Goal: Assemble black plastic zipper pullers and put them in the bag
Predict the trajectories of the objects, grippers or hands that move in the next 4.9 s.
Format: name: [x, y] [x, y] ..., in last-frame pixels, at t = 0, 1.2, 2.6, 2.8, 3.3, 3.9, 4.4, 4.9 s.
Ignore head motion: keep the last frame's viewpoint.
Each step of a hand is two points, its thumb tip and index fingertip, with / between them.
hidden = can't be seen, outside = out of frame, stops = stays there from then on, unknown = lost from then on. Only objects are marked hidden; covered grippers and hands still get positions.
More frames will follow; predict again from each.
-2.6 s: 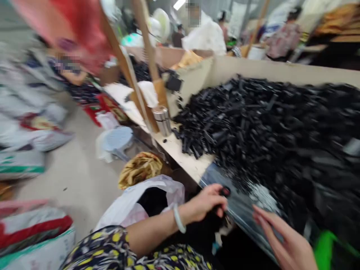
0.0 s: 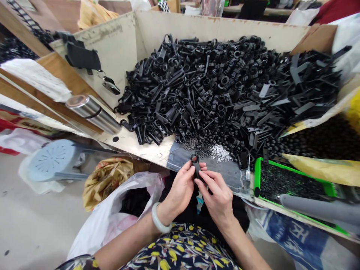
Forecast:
black ring-ended zipper puller: [195, 164] [193, 164] [197, 162] [200, 166] [204, 170] [201, 170] [203, 170] [205, 170]
left hand: [197, 166]/[200, 161] [195, 163]/[196, 165] [193, 166]/[197, 165] [202, 168]/[206, 165] [208, 172]/[208, 170] [204, 171]/[205, 170] [201, 173]/[208, 167] [205, 170]/[209, 168]
right hand: [202, 180]/[198, 172] [205, 178]/[201, 173] [210, 158]/[206, 156] [216, 143]/[215, 141] [217, 158]/[215, 153] [206, 172]/[203, 167] [205, 171]/[203, 171] [217, 158]/[215, 157]

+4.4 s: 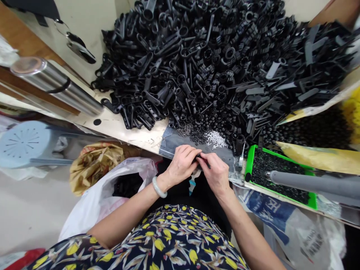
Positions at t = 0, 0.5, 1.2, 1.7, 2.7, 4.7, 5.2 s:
gray electric screwdriver: [316, 184] [316, 184] [316, 184] [316, 184] [263, 150] hidden hidden
left hand: [196, 160]/[202, 154] [200, 157]/[204, 155] [203, 157]/[203, 156] [202, 157]/[203, 157] [203, 157]/[203, 158] [128, 192]/[126, 183] [122, 122]/[122, 128]
right hand: [200, 159]/[197, 158] [213, 145]/[210, 144] [209, 153]/[206, 153] [206, 160]/[203, 154] [220, 144]/[219, 144] unknown

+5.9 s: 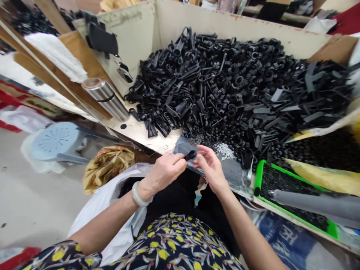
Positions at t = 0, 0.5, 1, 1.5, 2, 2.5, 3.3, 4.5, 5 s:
black ring-ended zipper puller: [190, 156] [193, 164] [193, 166] [193, 172] [194, 176] [194, 174] [197, 173] [184, 147] [192, 149]
left hand: [184, 164]/[182, 167] [200, 170]/[194, 164] [199, 173]/[197, 167] [200, 179]/[199, 175] [203, 183]/[198, 181] [203, 181]/[197, 177] [201, 179]/[199, 174] [186, 147]/[185, 150] [192, 150]/[190, 153]
right hand: [199, 156]/[198, 149] [198, 158]/[194, 154] [198, 163]/[194, 158] [199, 171]/[192, 167] [201, 175]/[193, 173] [201, 174]/[194, 170] [205, 174]/[200, 166] [209, 153]/[209, 156] [209, 155]/[207, 156]

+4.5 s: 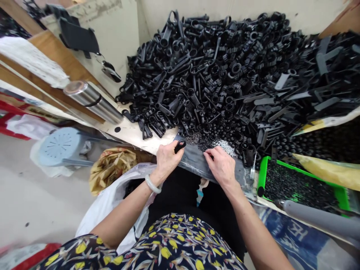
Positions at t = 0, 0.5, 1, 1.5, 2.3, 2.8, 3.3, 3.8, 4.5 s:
black ring-ended zipper puller: [179, 147] [188, 149] [188, 152] [191, 162] [192, 167] [193, 165] [193, 166] [196, 168] [198, 170]
left hand: [182, 147]/[181, 150] [189, 149]/[186, 152] [198, 156]/[194, 159] [203, 166]/[198, 169] [204, 173]/[201, 175] [206, 171]/[201, 175] [206, 170]/[203, 175] [205, 179]/[205, 174] [204, 184]/[206, 174]
right hand: [206, 152]/[206, 155] [206, 154]/[204, 155] [207, 161]/[205, 161] [205, 169]/[203, 168] [205, 175]/[203, 174] [207, 175]/[203, 168] [208, 174]/[205, 170] [212, 173]/[209, 170] [204, 176]/[200, 172]

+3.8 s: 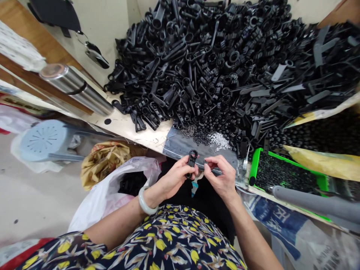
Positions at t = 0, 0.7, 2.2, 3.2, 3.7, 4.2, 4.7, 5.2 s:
black ring-ended zipper puller: [192, 160] [193, 162] [194, 162] [190, 157] [187, 152] [186, 144] [192, 152] [191, 154]
flat black plastic cover strip: hidden hidden hidden hidden hidden [208, 150] [194, 164] [194, 166]
left hand: [200, 171]/[200, 165] [200, 175]/[202, 165] [196, 174]/[198, 157] [198, 162]/[197, 161] [191, 155]/[192, 155] [190, 146]/[191, 140] [192, 156]/[196, 147] [195, 155]/[197, 149]
right hand: [207, 165]/[205, 162] [199, 168]/[195, 164] [202, 164]/[198, 169] [249, 139]/[249, 129] [212, 112]/[207, 112] [213, 147]/[211, 141] [196, 162]/[197, 157] [196, 160]/[195, 156]

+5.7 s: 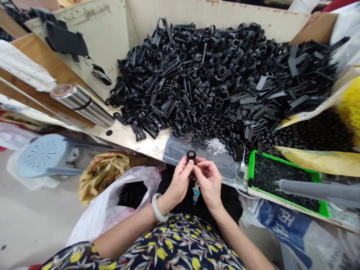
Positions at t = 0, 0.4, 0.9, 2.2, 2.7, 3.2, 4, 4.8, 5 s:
black ring-ended zipper puller: [191, 159] [186, 159] [186, 161] [193, 162] [195, 168] [186, 156] [194, 159] stops
left hand: [195, 161]/[199, 159] [190, 157]/[194, 153] [190, 164]/[194, 159] [195, 172]/[198, 161] [198, 176]/[200, 170] [190, 162]/[195, 162] [188, 150]/[192, 150] [192, 146]/[191, 147] [189, 145]/[189, 146]
right hand: [194, 167]/[197, 168] [188, 173]/[192, 165] [187, 171]/[186, 173] [188, 169]/[183, 158] [187, 173]/[182, 162] [208, 159]/[192, 146] [199, 166]/[203, 160] [208, 142]/[205, 141] [209, 133]/[204, 131]

